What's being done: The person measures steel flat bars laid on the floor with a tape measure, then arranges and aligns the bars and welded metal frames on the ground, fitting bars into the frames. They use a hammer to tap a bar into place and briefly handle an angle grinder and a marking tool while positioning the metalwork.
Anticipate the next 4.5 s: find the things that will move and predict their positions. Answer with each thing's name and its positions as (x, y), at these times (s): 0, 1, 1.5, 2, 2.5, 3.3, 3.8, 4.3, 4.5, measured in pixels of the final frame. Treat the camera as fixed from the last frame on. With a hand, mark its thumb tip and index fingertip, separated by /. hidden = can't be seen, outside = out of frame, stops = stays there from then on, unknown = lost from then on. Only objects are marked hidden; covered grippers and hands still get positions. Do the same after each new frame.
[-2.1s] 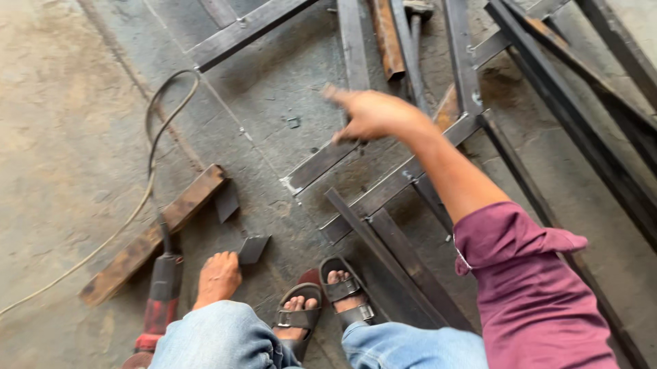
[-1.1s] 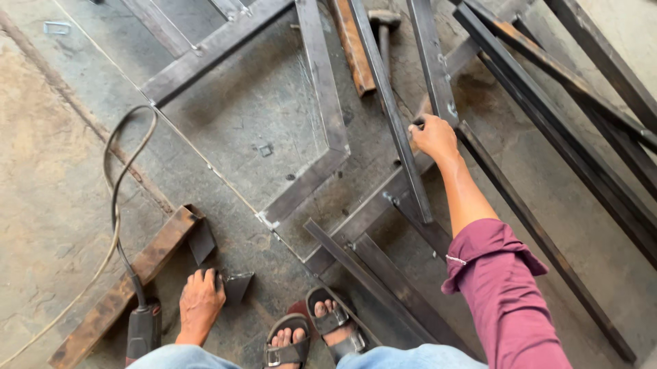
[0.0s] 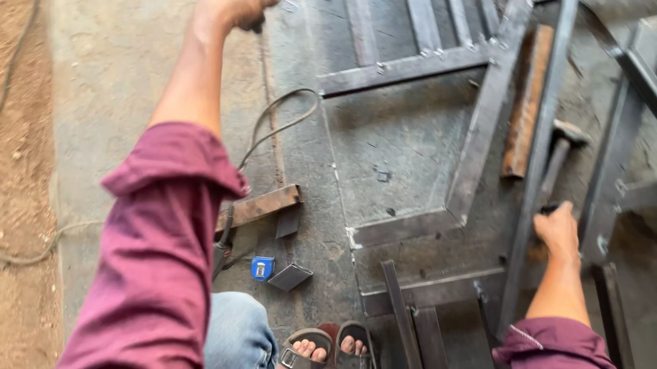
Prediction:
hammer with wooden handle: (555, 169) (496, 352) (443, 362) (439, 352) (443, 347) (464, 353) (456, 352) (444, 342) (451, 343)
left hand: (287, 22)/(270, 29) (444, 219)/(423, 207) (447, 222)/(434, 219) (452, 224)/(443, 214) (438, 216)/(444, 207) (387, 191)/(394, 156) (377, 199)/(387, 159) (376, 213)/(384, 202) (386, 244)/(393, 238)
right hand: (532, 204)/(551, 199) outside outside outside outside outside outside outside outside

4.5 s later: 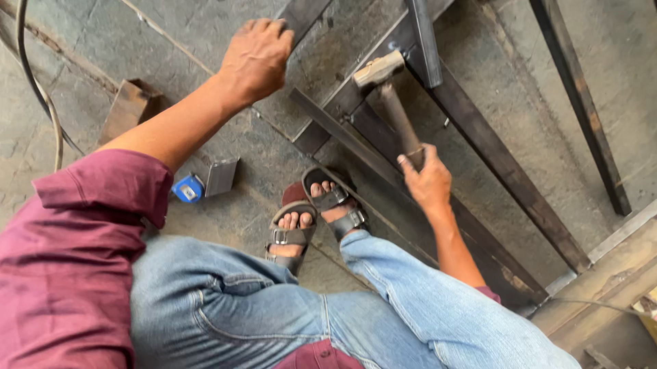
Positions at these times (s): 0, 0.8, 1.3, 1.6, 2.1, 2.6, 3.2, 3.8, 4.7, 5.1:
hammer with wooden handle: (396, 111) (459, 156) stops
dark square steel tube: (370, 157) (404, 175) (408, 150) (405, 138) (403, 137) (400, 137) (405, 129) (401, 140) (416, 125) (417, 114)
left hand: (279, 60)/(282, 47) (318, 102)/(328, 93) (282, 49)/(279, 12) (286, 67)/(264, 51) (281, 71)/(252, 67) (279, 70)/(244, 68) (283, 64)/(253, 64) (280, 68)/(250, 63) (280, 69)/(247, 71) (283, 67)/(252, 65)
right hand: (399, 158)/(418, 146) (439, 219)/(466, 201) (459, 223)/(479, 208) (455, 217)/(476, 201) (456, 218)/(476, 201) (452, 216)/(473, 200) (454, 212)/(474, 195) (440, 231)/(455, 222) (444, 223)/(459, 214) (443, 220)/(457, 209)

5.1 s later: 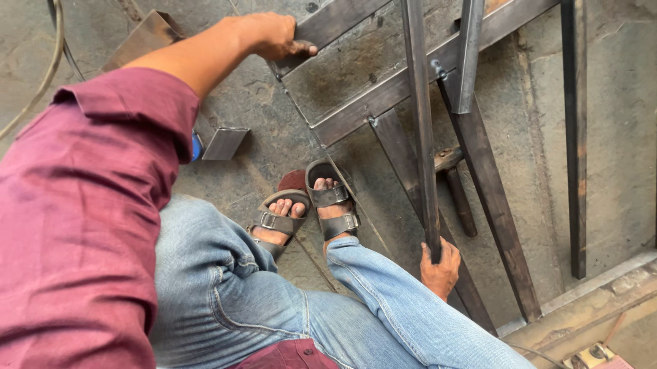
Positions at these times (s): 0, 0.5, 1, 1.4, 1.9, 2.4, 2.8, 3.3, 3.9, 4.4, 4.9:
dark square steel tube: (424, 138) (423, 131) (416, 117) (412, 120) (405, 127) (406, 126) (409, 123) (413, 117) (416, 117) (419, 119) (544, 228)
left hand: (315, 53)/(282, 41) (320, 55)/(289, 30) (321, 52)/(294, 29) (347, 9)/(323, 14) outside outside outside/(341, 1) (341, 24)/(308, 12) (304, 50)/(280, 27) outside outside
right hand: (423, 245)/(438, 238) (422, 229)/(438, 222) (417, 194)/(433, 185) (414, 193)/(431, 183) (410, 197)/(429, 185) (410, 196)/(430, 185) (413, 193)/(432, 182) (413, 188)/(433, 177) (415, 183)/(440, 172) (425, 179)/(447, 171) (540, 350)/(576, 325)

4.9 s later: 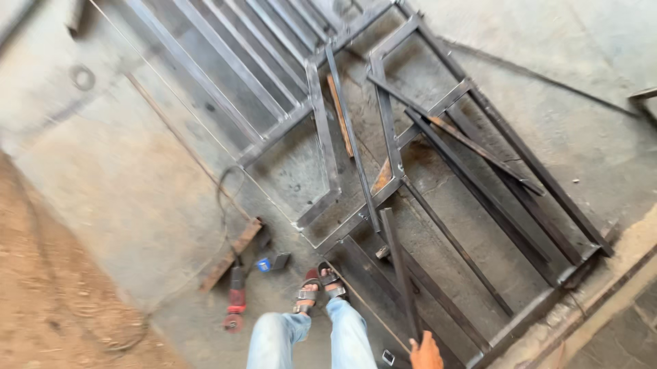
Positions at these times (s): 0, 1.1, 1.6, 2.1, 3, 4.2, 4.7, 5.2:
dark square steel tube: (402, 282) (192, 158) outside outside outside outside outside (294, 3)
left hand: (219, 324)/(207, 330) outside outside outside outside outside outside outside
right hand: (408, 333)/(426, 322) (154, 176)/(204, 182) (93, 10)/(132, 45) outside outside outside outside outside

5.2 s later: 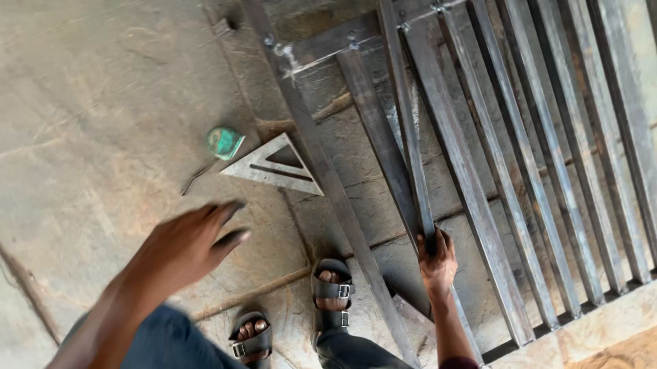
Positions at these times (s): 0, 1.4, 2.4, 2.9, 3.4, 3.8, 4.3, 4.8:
dark square steel tube: (415, 169) (424, 160) (421, 139) (425, 143) (426, 147) (426, 147) (434, 153) (439, 147)
left hand: (246, 238)/(240, 203) (251, 271)/(253, 239) (240, 269)/(235, 243) (241, 274)/(240, 247) (244, 275)/(252, 238) (253, 255)/(248, 236) (249, 261)/(257, 231) (248, 254)/(260, 231)
right hand: (421, 236)/(436, 227) (424, 229)/(445, 213) (419, 188)/(440, 171) (423, 198)/(443, 183) (422, 199)/(442, 183) (422, 191)/(442, 176) (446, 184)/(438, 207) (454, 182)/(452, 207)

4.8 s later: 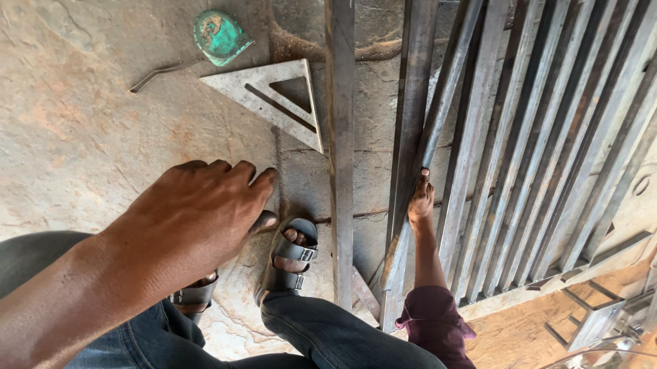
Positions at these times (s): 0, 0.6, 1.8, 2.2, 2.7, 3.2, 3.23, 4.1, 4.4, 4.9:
dark square steel tube: (432, 133) (432, 145) (436, 139) (435, 151) (430, 160) (426, 172) (426, 174) (425, 160) (420, 152) (410, 128)
left hand: (240, 212)/(256, 183) (229, 234)/(242, 200) (226, 232)/(250, 197) (242, 252)/(255, 208) (241, 253)/(264, 210) (249, 257)/(272, 212) (247, 257)/(276, 213) (246, 238)/(272, 207) (261, 239)/(292, 207) (261, 248)/(269, 211)
right hand: (432, 172)/(419, 193) (409, 180)/(427, 175) (416, 171)/(428, 166) (411, 199)/(418, 199) (410, 201)/(419, 199) (407, 204)/(414, 205) (407, 204)/(414, 206) (406, 196)/(413, 199) (400, 196)/(410, 197) (391, 184)/(406, 180)

